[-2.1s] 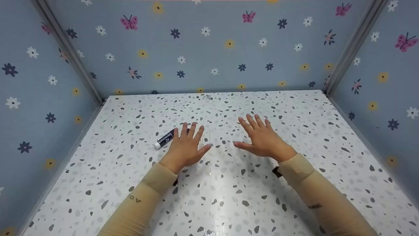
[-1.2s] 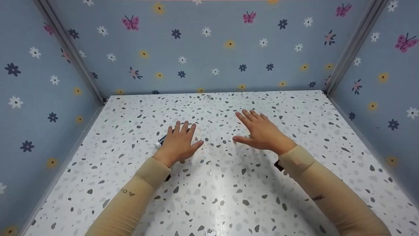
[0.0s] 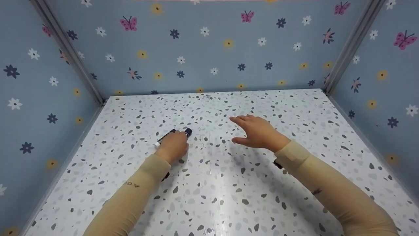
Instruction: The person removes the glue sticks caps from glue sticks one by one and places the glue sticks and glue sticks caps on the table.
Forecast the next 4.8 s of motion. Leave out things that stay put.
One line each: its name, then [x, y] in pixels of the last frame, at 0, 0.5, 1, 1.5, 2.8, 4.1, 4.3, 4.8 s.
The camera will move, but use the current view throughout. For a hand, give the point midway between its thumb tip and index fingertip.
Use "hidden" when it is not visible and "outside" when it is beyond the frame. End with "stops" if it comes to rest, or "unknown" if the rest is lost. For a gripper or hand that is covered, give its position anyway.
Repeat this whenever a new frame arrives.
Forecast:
navy and white glue stick: [182, 136] [182, 136] [185, 136] [194, 132] [217, 134] [223, 140] stops
navy glue stick cap: [188, 132] [188, 132] [190, 132] [201, 127] [225, 131] [231, 139] stops
left hand: [180, 140] [178, 139] [180, 138] [188, 136] [206, 133] [213, 138] stops
right hand: [226, 126] [225, 129] [227, 129] [227, 126] [224, 128] [227, 140] stops

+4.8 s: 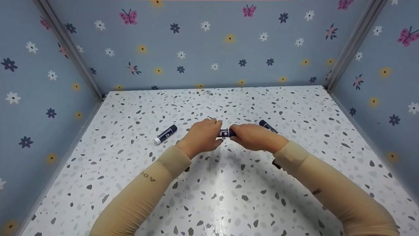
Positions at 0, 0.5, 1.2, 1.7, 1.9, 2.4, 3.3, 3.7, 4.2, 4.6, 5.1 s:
navy and white glue stick: [223, 133] [223, 134] [223, 136] [222, 139] [222, 139] [223, 138] [216, 133] [214, 132] [212, 132] stops
navy glue stick cap: [232, 132] [232, 134] [231, 136] [230, 140] [230, 141] [230, 138] [237, 133] [239, 132] [243, 130] stops
left hand: [215, 132] [214, 134] [212, 134] [211, 135] [211, 135] [211, 136] [205, 133] [202, 133] stops
right hand: [228, 134] [228, 135] [227, 138] [224, 143] [225, 143] [226, 140] [234, 135] [236, 134] [239, 131] [237, 126] [236, 126]

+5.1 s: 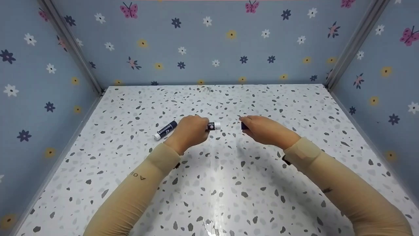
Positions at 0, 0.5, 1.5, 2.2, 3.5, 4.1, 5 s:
navy glue stick cap: [244, 125] [243, 131] [241, 144] [240, 154] [237, 164] stops
left hand: [201, 127] [203, 128] [206, 127] [208, 128] [210, 132] [213, 130] [216, 125]
right hand: [237, 123] [238, 130] [236, 145] [236, 152] [233, 163] stops

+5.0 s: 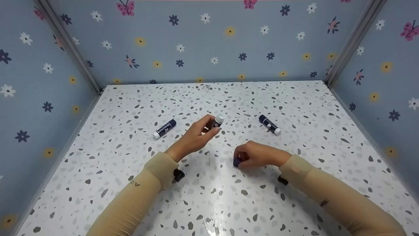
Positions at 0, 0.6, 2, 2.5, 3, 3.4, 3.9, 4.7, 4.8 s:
navy and white glue stick: [215, 124] [215, 131] [214, 154] stops
left hand: [215, 123] [214, 131] [211, 155] [210, 157] [210, 157] [208, 154] [204, 146] [198, 132] [197, 130]
right hand: [232, 162] [232, 162] [233, 162] [232, 161] [232, 161] [233, 157] [235, 149] [235, 141] [235, 140]

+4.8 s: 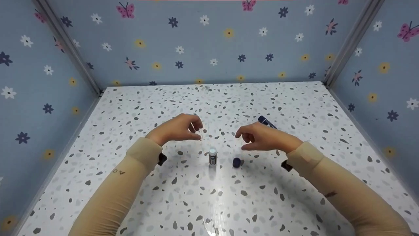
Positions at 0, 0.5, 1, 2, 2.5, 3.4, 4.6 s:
navy and white glue stick: hidden hidden hidden [167, 127] [166, 129] [166, 127] [191, 120]
left hand: [196, 131] [189, 123] [181, 121] [165, 125] [161, 128] [160, 128] [184, 122]
right hand: [234, 141] [232, 139] [231, 138] [229, 137] [228, 136] [228, 131] [227, 118]

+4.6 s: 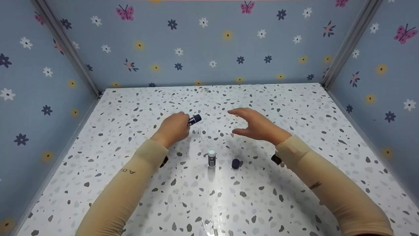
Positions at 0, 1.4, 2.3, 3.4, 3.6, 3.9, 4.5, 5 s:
navy and white glue stick: [190, 121] [218, 123] [220, 127] [217, 126] stops
left hand: [183, 123] [208, 121] [211, 124] [207, 124] [206, 125] [206, 124] [205, 127] [205, 127]
right hand: [226, 119] [222, 117] [223, 128] [220, 126] stops

